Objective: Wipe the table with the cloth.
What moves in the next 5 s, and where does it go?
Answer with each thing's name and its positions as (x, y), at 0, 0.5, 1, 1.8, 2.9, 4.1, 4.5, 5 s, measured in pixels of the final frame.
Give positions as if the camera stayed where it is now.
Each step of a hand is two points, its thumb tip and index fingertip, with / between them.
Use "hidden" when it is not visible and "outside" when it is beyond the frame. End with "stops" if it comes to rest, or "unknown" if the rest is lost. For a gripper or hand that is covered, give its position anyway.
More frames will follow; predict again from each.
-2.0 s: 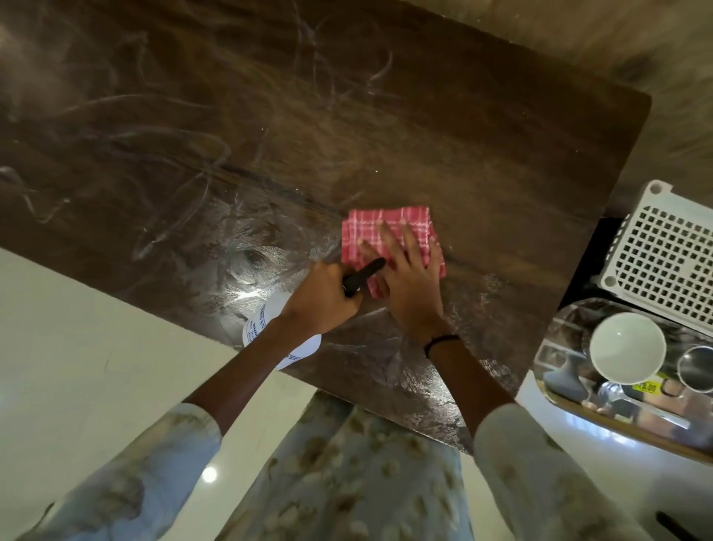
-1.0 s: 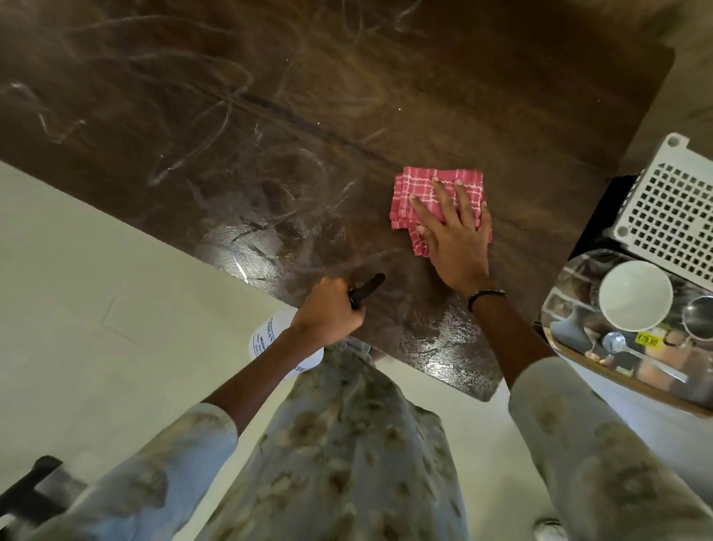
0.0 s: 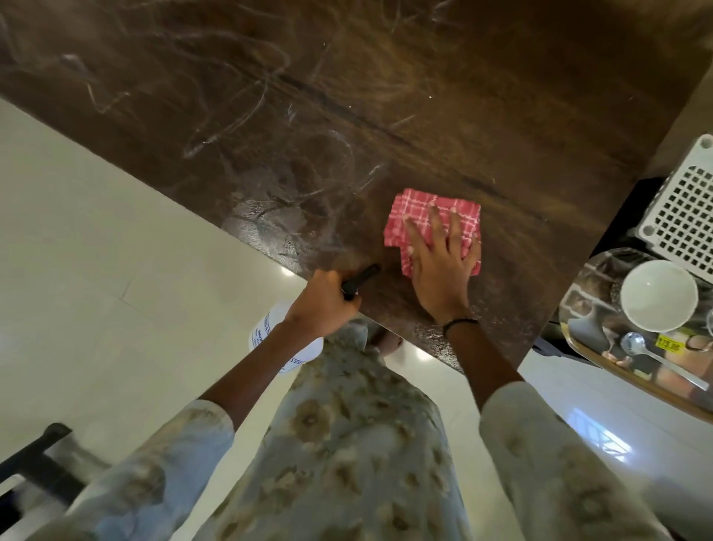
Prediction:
red checkered cloth: (433, 230) (412, 261) (398, 275) (333, 233) (372, 229) (344, 202) (346, 149) (416, 154)
white spray bottle with black nozzle: (301, 328) (279, 335) (253, 336) (213, 311) (232, 243) (234, 188) (244, 186) (290, 160)
left hand: (352, 292)/(349, 297) (330, 298)/(334, 295) (306, 302)/(299, 309) (259, 265)/(249, 278) (292, 207)/(292, 207) (291, 154)/(285, 163) (297, 153)/(290, 158) (350, 130)/(342, 133)
right hand: (418, 252)/(413, 219) (394, 289)/(390, 254) (383, 302)/(382, 269) (315, 268)/(307, 226) (359, 257)/(357, 225) (332, 227)/(327, 199) (325, 167)/(329, 152) (401, 177)/(400, 146)

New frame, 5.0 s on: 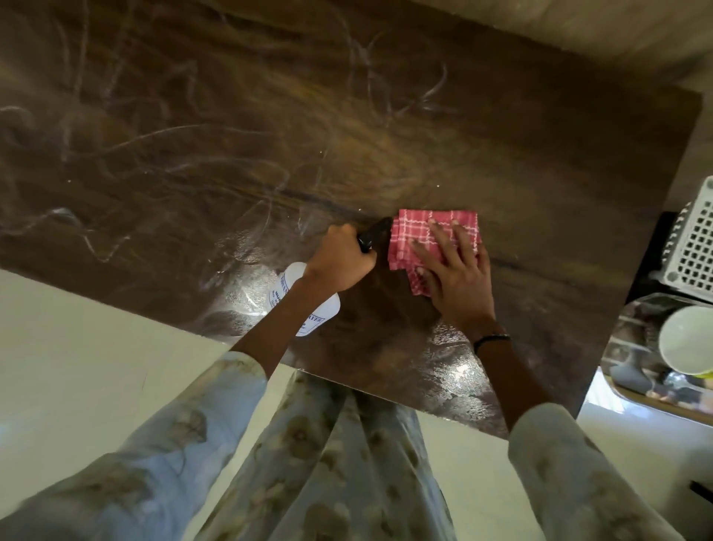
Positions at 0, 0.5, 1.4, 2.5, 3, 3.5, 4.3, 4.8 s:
red checkered cloth: (436, 247) (444, 236) (433, 163) (463, 135) (412, 75) (461, 44) (414, 71) (438, 185)
white spray bottle with black nozzle: (316, 288) (317, 270) (312, 257) (328, 174) (303, 160) (295, 144) (271, 182) (252, 229)
left hand: (371, 247)/(361, 246) (363, 225)/(360, 231) (355, 200)/(351, 201) (388, 130)/(383, 132) (358, 109)/(353, 108) (347, 89)/(344, 88) (322, 136)/(321, 140) (312, 198)/(304, 199)
right hand: (425, 270)/(417, 240) (433, 259)/(425, 229) (416, 185)/(407, 157) (445, 159)/(443, 127) (389, 103)/(388, 70) (438, 70)/(441, 36) (395, 97)/(391, 59) (418, 209)/(419, 181)

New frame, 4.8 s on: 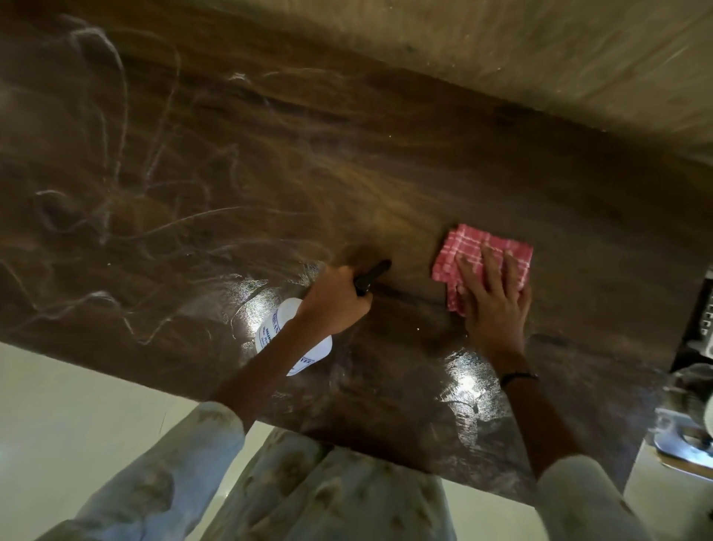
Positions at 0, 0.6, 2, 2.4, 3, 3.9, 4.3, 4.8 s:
red checkered cloth: (483, 267) (355, 292) (349, 370) (316, 402) (354, 333) (327, 309) (372, 245) (395, 238)
white spray bottle with black nozzle: (308, 326) (252, 403) (209, 505) (202, 462) (242, 386) (230, 330) (243, 313) (264, 272)
left hand: (364, 289)/(359, 295) (302, 363)/(300, 369) (247, 439)/(241, 459) (253, 408)/(245, 419) (298, 341)/(291, 344) (287, 290)/(276, 295) (302, 272)/(298, 271) (324, 230)/(316, 229)
right hand: (464, 290)/(463, 259) (340, 318)/(328, 287) (349, 399)/(329, 367) (310, 443)/(289, 411) (343, 361)/(328, 326) (311, 344)/(301, 308) (352, 266)/(349, 230) (379, 261)/(375, 224)

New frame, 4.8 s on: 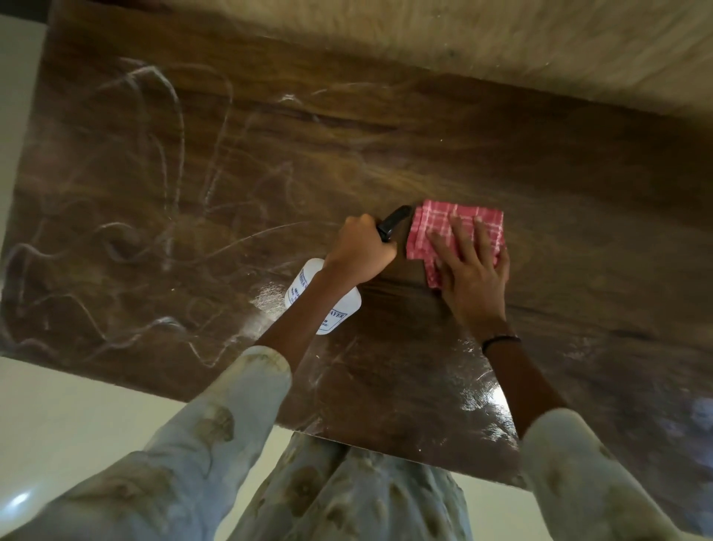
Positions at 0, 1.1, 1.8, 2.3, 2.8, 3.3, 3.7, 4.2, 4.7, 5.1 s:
red checkered cloth: (457, 241) (421, 148) (410, 106) (422, 98) (419, 109) (314, 114) (342, 71) (386, 129) (383, 137) (321, 220)
white spray bottle with black nozzle: (333, 284) (319, 229) (307, 218) (288, 207) (268, 193) (241, 201) (239, 223) (254, 271) (254, 298) (241, 317)
left hand: (392, 238)/(382, 238) (374, 181)/(366, 179) (360, 167)/(353, 166) (336, 150)/(326, 149) (309, 135)/(299, 129) (282, 141)/(273, 143) (279, 158)/(273, 159) (302, 221)/(298, 225) (294, 244)/(291, 244) (285, 263)/(278, 268)
right hand: (440, 266)/(434, 228) (401, 180)/(393, 141) (394, 134)/(384, 101) (408, 125)/(395, 89) (406, 135)/(392, 102) (309, 151)/(295, 132) (331, 99)/(311, 63) (380, 157)/(365, 126) (373, 163)/(356, 131) (323, 255)/(307, 239)

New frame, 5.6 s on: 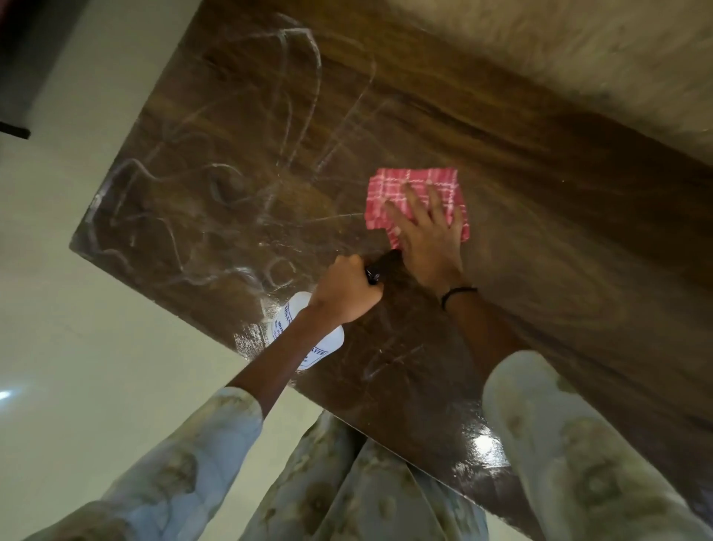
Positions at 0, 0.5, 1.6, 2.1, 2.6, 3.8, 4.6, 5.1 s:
red checkered cloth: (418, 206) (478, 241) (432, 259) (436, 318) (432, 317) (380, 372) (282, 315) (300, 284)
white spray bottle with black nozzle: (317, 319) (318, 358) (296, 399) (279, 439) (262, 440) (208, 435) (171, 409) (160, 374)
left hand: (375, 278)/(374, 278) (376, 327)/(372, 324) (347, 353)/(342, 359) (345, 409)/(337, 412) (316, 407)/(314, 401) (266, 396)/(255, 404) (217, 358)/(229, 346) (213, 326)/(215, 330)
right hand: (402, 239)/(390, 202) (466, 266)/(455, 233) (417, 284)/(404, 249) (422, 344)/(411, 310) (418, 344)/(406, 308) (367, 417)/(354, 370) (268, 352)/(253, 319) (289, 316)/(273, 278)

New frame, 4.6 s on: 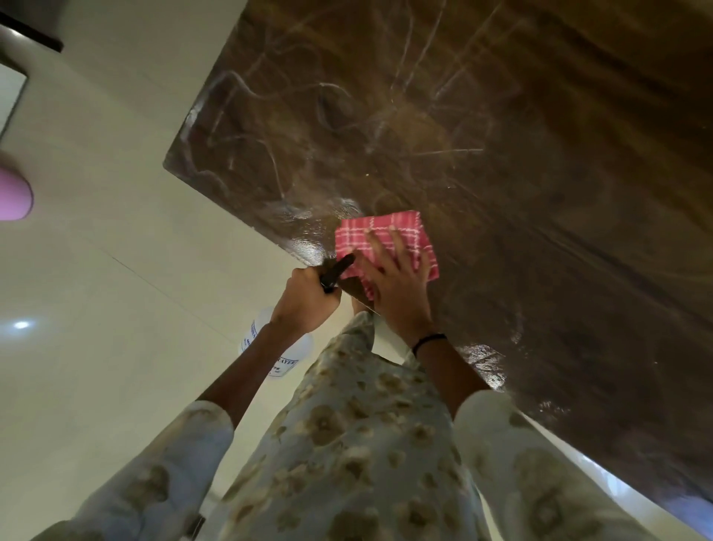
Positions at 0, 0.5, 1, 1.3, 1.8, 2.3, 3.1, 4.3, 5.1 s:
red checkered cloth: (385, 250) (408, 219) (454, 232) (460, 228) (505, 151) (500, 178) (530, 141) (521, 115) (583, 47)
white spray bottle with black nozzle: (287, 330) (280, 296) (311, 258) (350, 233) (356, 218) (355, 211) (415, 158) (390, 114) (446, 47)
left hand: (333, 285)/(334, 276) (328, 254)/(331, 258) (368, 228)/(362, 234) (420, 202)/(407, 209) (415, 183)/(410, 187) (413, 167)/(403, 172) (486, 110)/(471, 116) (455, 64)/(442, 67) outside
right hand: (368, 285)/(357, 253) (392, 252)/(381, 212) (445, 265)/(430, 229) (446, 260)/(433, 220) (480, 179)/(477, 142) (488, 215)/(476, 172) (515, 176)/(506, 134) (511, 158)/(495, 117) (565, 77)/(553, 48)

